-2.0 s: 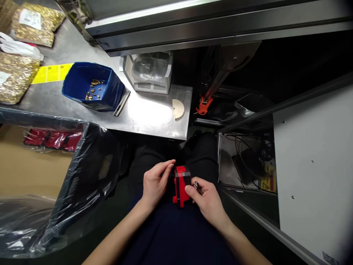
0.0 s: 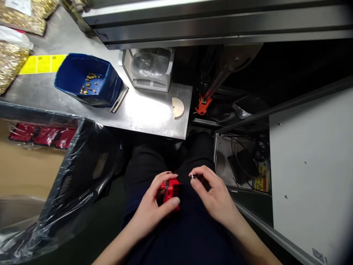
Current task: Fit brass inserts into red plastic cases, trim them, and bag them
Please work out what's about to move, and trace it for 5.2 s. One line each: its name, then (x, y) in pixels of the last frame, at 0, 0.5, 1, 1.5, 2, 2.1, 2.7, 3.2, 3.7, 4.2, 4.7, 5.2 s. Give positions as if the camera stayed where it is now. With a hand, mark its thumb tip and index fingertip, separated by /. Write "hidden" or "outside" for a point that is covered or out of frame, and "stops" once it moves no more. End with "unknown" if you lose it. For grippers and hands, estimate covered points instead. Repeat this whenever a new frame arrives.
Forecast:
red and black plastic case: (170, 193) (151, 191) (157, 178) (157, 169) (171, 170) (168, 166) (165, 184) (147, 201) (152, 217) (160, 215) (157, 218) (160, 215)
small metal nail clipper: (192, 177) (174, 148) (162, 128) (158, 118) stops
beige half-round pad: (178, 107) (178, 107) (178, 107) (178, 107) (178, 107) (178, 107) (178, 107) (178, 107) (193, 129) (166, 215) (172, 221) (178, 203)
left hand: (177, 196)/(176, 177) (150, 179)/(157, 170) (148, 166)/(160, 165) (142, 161)/(163, 162) (152, 165)/(167, 161) (154, 168)/(165, 162) (162, 176)/(163, 164) (137, 186)/(152, 174) (140, 184)/(157, 186) (160, 181)/(168, 188) (155, 181)/(164, 192) (160, 182)/(168, 192)
right hand: (193, 181)/(190, 179) (146, 131)/(148, 131) (155, 129)/(157, 127) (164, 179)/(160, 179) (180, 168)/(174, 168) (177, 174)/(171, 172) (167, 179)/(163, 172) (176, 126)/(178, 128) (186, 136)/(191, 131) (172, 219)/(181, 218) (171, 217)/(179, 218) (177, 217)/(185, 215)

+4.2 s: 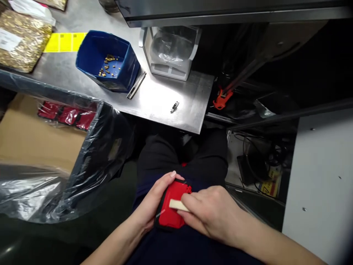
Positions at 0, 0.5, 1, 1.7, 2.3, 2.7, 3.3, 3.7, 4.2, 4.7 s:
red and black plastic case: (173, 205) (170, 207) (172, 205) (172, 207) (170, 204) (166, 203) (166, 202) (168, 201) (163, 196) hidden
beige half-round pad: (179, 205) (184, 212) (191, 196) (186, 216) (178, 201) (182, 196) (178, 207) (180, 187) (196, 138) (189, 91)
left hand: (175, 172)/(182, 180) (169, 171)/(177, 183) (174, 173)/(181, 183) (175, 174)/(181, 183) (169, 173)/(176, 184) (166, 172)/(173, 181) (166, 171)/(174, 181) (167, 171)/(173, 182) (157, 173)/(169, 174) unknown
right hand: (186, 211)/(194, 211) (184, 209)/(192, 211) (190, 210)/(198, 209) (187, 216)/(193, 212) (182, 208)/(189, 206) (181, 206)/(190, 206) (180, 205)/(186, 203) (180, 204)/(187, 202) (197, 129)/(195, 137) (217, 105)/(219, 97)

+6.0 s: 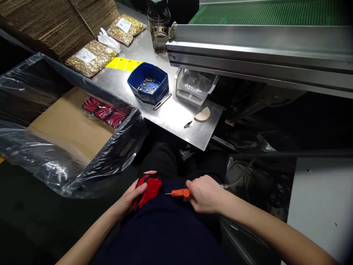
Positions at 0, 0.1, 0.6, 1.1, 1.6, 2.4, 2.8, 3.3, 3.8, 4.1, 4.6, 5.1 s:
red and black plastic case: (147, 191) (148, 191) (161, 183) (159, 181) (156, 176) (161, 176) (161, 175) (162, 174) (169, 168) (170, 173) (199, 143) (196, 126)
small metal nail clipper: (188, 124) (188, 124) (188, 124) (188, 124) (188, 124) (188, 124) (188, 124) (188, 124) (188, 120) (177, 104) (177, 98) (177, 98)
orange air blow gun: (182, 194) (186, 193) (206, 183) (195, 180) (231, 146) (226, 131) (228, 137) (227, 127) (227, 124) stops
left hand: (149, 182)/(154, 172) (154, 194)/(157, 171) (153, 198)/(170, 165) (158, 191)/(165, 162) (155, 161)/(157, 159) (158, 162)/(159, 159) (159, 162)/(160, 159) (161, 161)/(160, 158) (167, 157)/(171, 154) (167, 160)/(173, 157) (195, 130)/(194, 126) (200, 81)/(198, 80)
right hand: (189, 198)/(193, 193) (193, 196)/(197, 192) (206, 191)/(212, 192) (207, 186)/(203, 184) (230, 148)/(231, 147) (228, 132)/(223, 125) (231, 136)/(223, 131) (231, 130)/(235, 123) (187, 131)/(185, 127) (176, 116)/(175, 111) (199, 140)/(196, 139) (201, 134)/(209, 128)

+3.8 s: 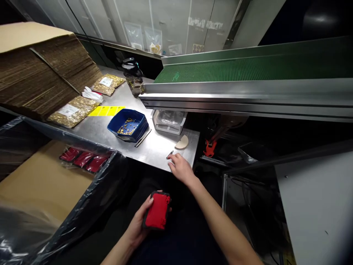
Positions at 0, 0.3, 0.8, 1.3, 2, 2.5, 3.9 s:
red and black plastic case: (157, 211) (158, 217) (184, 175) (179, 158) stops
small metal nail clipper: (170, 154) (158, 141) (156, 139) stops
left hand: (153, 198)/(159, 192) (153, 204)/(160, 196) (177, 164)/(176, 158) (176, 118)/(174, 116) (175, 127)/(173, 127) (170, 134)/(168, 132) (181, 181)/(178, 184)
right hand: (172, 164)/(169, 160) (159, 152)/(157, 147) (182, 172)/(182, 170) (183, 166)/(191, 158) (184, 162)/(179, 162) (172, 125)/(171, 123) (199, 177)/(206, 166)

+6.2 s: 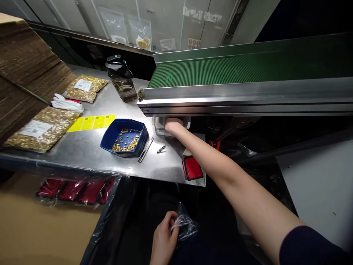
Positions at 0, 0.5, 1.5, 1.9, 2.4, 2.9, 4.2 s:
red and black plastic case: (192, 168) (193, 167) (201, 196) (201, 215) (204, 207) (205, 203) outside
small clear plastic bag: (185, 224) (187, 225) (191, 220) (202, 204) (206, 201) (211, 204) outside
left hand: (177, 223)/(179, 220) (181, 224)/(178, 224) (184, 202)/(180, 214) (200, 211)/(198, 215) (190, 205)/(194, 205) (209, 231)/(216, 225) outside/(200, 217)
right hand: (165, 128)/(168, 125) (197, 154)/(196, 153) (218, 218)/(212, 208) (210, 231)/(210, 231) (214, 217)/(208, 214) (215, 216)/(212, 217) (231, 261)/(224, 251)

